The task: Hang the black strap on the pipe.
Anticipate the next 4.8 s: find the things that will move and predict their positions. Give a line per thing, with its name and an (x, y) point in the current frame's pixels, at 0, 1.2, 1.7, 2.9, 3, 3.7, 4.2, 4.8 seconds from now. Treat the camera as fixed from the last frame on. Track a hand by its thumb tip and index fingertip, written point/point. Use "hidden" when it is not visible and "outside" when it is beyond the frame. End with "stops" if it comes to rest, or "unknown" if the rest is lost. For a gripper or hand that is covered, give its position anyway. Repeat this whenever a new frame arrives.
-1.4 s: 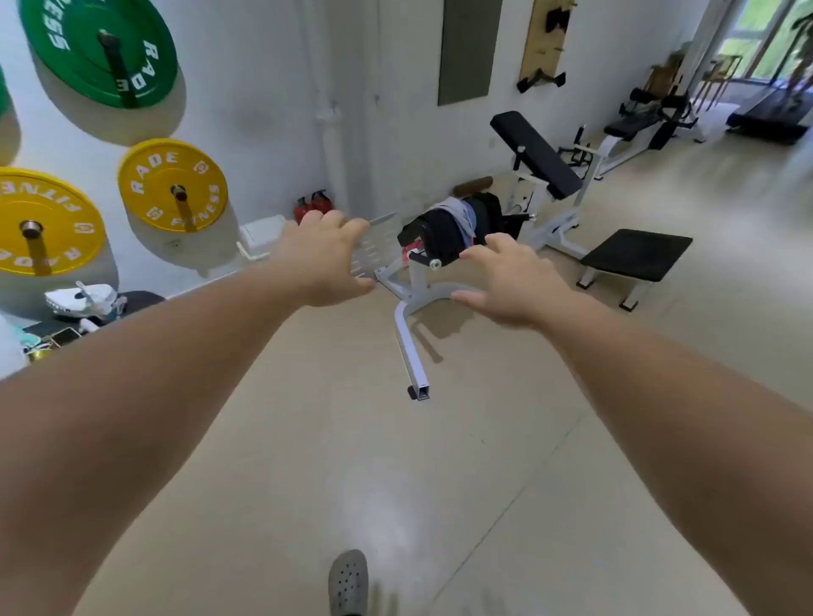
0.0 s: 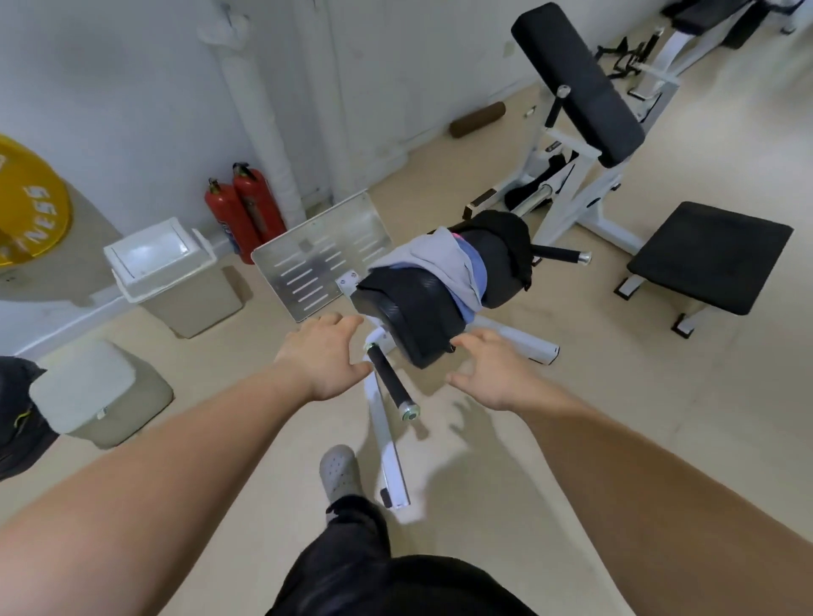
black strap: (404, 305) (394, 291) (410, 270) (434, 256) (432, 257) (407, 249) (354, 290) (296, 273)
black strap: (506, 239) (506, 239) (506, 239) (457, 236) (454, 236) (471, 244) (393, 240) (388, 265)
left hand: (371, 361)/(359, 315) (384, 310)/(390, 289) (406, 260)/(421, 250) (430, 240)/(435, 228) (427, 242)/(432, 227) (391, 236)/(415, 222) (363, 210)/(358, 227) (280, 216)/(288, 230)
right hand: (446, 375)/(454, 339) (411, 310)/(425, 304) (412, 259)/(411, 252) (473, 224)/(483, 213) (473, 226)/(485, 214) (471, 203)/(463, 193) (365, 172)/(374, 141) (373, 205)/(359, 197)

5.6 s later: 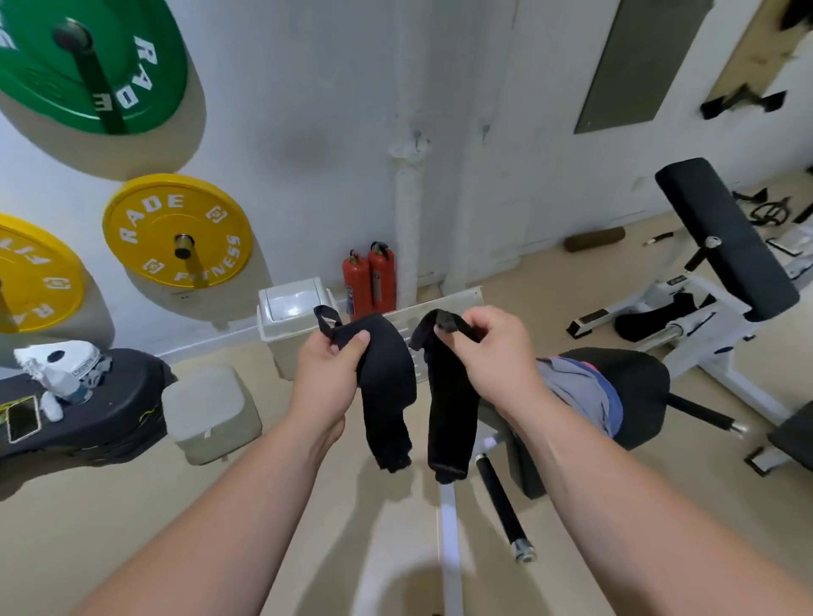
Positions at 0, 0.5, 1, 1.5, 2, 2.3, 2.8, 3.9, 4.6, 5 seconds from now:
black strap: (385, 385) (320, 366) (318, 339) (329, 297) (334, 242) (361, 210) (399, 206) (428, 203) (411, 220) (422, 227)
black strap: (451, 394) (284, 352) (295, 319) (331, 283) (312, 227) (347, 189) (400, 185) (427, 186) (416, 205) (426, 217)
left hand: (363, 333)/(365, 327) (241, 283)/(251, 283) (252, 248)/(276, 241) (288, 194)/(304, 198) (292, 138)/(305, 151) (322, 117)/(333, 127) (377, 110)/(386, 114) (411, 112)/(412, 123) (424, 136)/(424, 139) (418, 153)/(422, 154)
right hand: (438, 326)/(463, 348) (254, 295)/(250, 294) (248, 247)/(242, 239) (299, 207)/(306, 190) (302, 158)/(304, 153) (336, 135)/(336, 131) (389, 120)/(394, 115) (425, 120)/(423, 125) (424, 138)/(425, 141) (426, 151)/(423, 152)

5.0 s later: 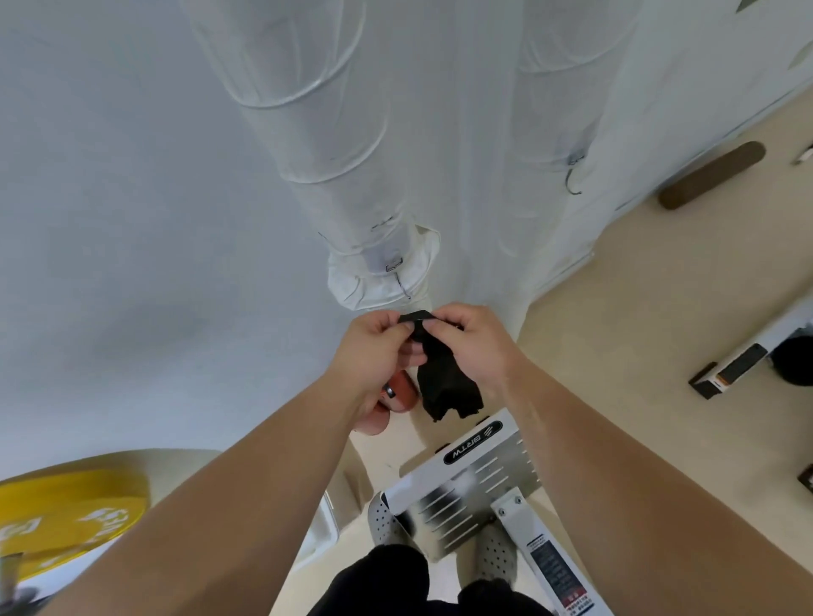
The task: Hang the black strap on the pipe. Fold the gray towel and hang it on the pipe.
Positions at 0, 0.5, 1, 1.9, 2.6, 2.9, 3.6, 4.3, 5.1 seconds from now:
black strap: (442, 372) (427, 347) (436, 357) (424, 339) stops
black strap: (450, 377) (434, 349) (443, 359) (426, 342) stops
left hand: (406, 326)/(419, 332) (394, 308)/(406, 307) (392, 312)/(405, 313) (385, 313)/(383, 317) (388, 498)/(396, 465) outside outside outside outside
right hand: (426, 320)/(419, 329) (422, 288)/(419, 301) (418, 297)/(427, 316) (431, 311)/(439, 288) (467, 537)/(484, 512) outside outside outside unknown

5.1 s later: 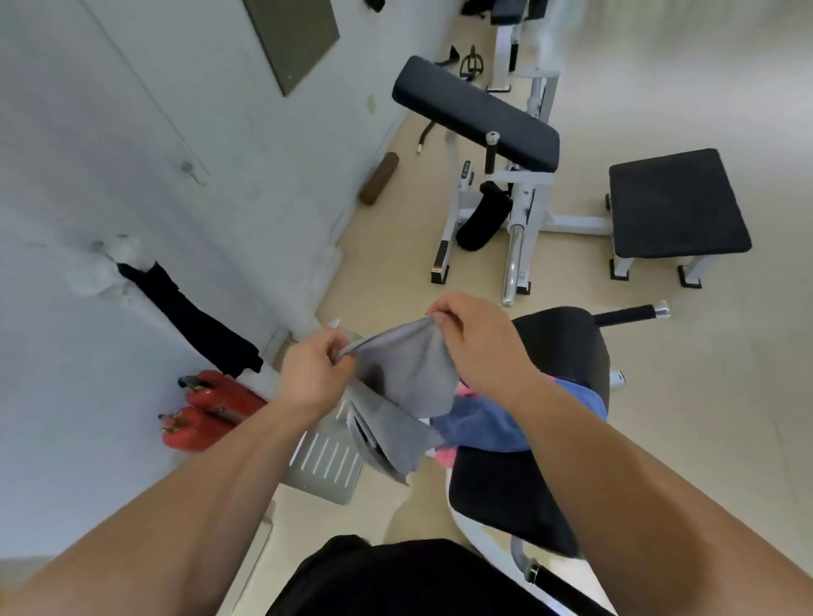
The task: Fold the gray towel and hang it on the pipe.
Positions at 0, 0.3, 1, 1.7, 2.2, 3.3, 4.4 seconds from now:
gray towel: (396, 387) (295, 374) outside (41, 268) (28, 237) outside outside
left hand: (342, 359)/(346, 358) (230, 382)/(240, 396) (70, 343)/(71, 356) (61, 305)/(74, 330) (85, 261)/(93, 258) (45, 255)/(63, 252) outside
right hand: (442, 312)/(429, 317) (370, 290)/(360, 297) (90, 346)/(75, 361) (139, 234)/(126, 232) (113, 267)/(96, 247) (71, 257)/(74, 250) (99, 181)/(97, 163)

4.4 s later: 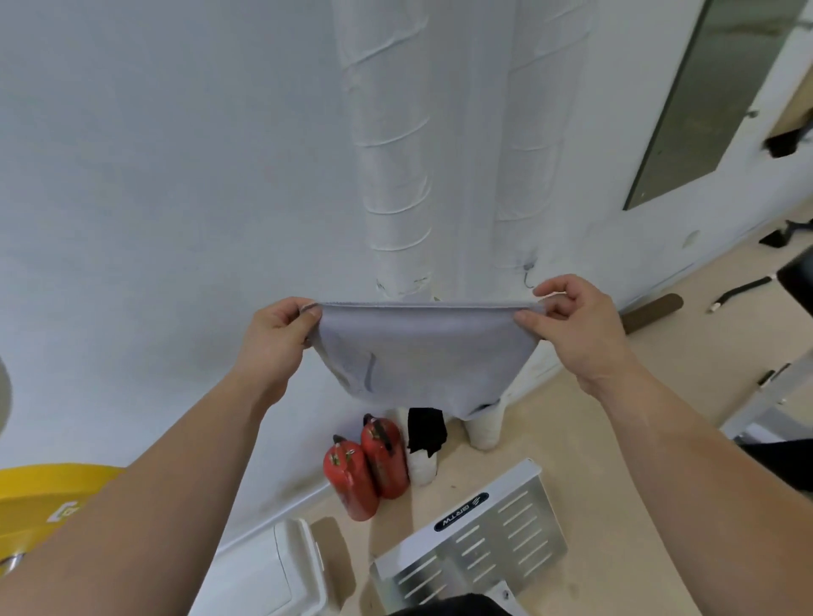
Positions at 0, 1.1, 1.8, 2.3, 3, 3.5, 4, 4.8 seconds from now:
gray towel: (423, 353) (440, 365) (443, 409) (460, 399) (457, 404) (456, 349) (457, 333) (472, 355)
left hand: (315, 310)/(328, 316) (335, 299)/(347, 307) (421, 319)/(432, 335) (433, 329)/(457, 336) (424, 322)/(443, 332) (393, 274)/(411, 283) (406, 244)/(424, 257) (473, 277)/(459, 285)
right hand: (515, 317)/(531, 302) (520, 296)/(530, 297) (462, 342)/(449, 328) (436, 340)/(445, 339) (458, 366)/(478, 359) (490, 296)/(506, 304) (495, 267)/(512, 265) (475, 324)/(479, 272)

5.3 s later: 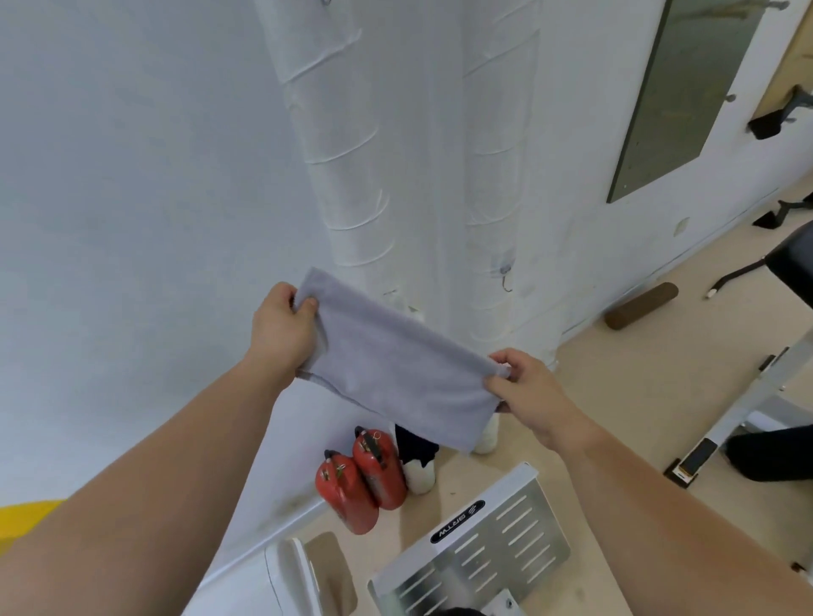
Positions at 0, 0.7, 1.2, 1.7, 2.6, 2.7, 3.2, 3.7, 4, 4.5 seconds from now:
gray towel: (400, 362) (430, 441) (484, 463) (487, 442) (396, 403) (378, 400) (311, 386) (324, 415) (432, 363) (597, 291)
left hand: (307, 298)/(302, 310) (334, 396)/(336, 362) (484, 397)/(478, 405) (473, 381)/(476, 395) (390, 399)/(404, 378) (367, 397)/(383, 382) (320, 395)/(325, 377) (305, 394)/(319, 376) (401, 362)/(387, 325) (597, 298)/(564, 255)
right hand: (485, 382)/(486, 379) (489, 404)/(494, 394) (487, 404)/(505, 396) (507, 368)/(501, 366) (405, 399)/(408, 374) (386, 396)/(388, 370) (334, 393)/(313, 360) (330, 388)/(335, 328) (451, 323)/(452, 287) (615, 288)/(605, 279)

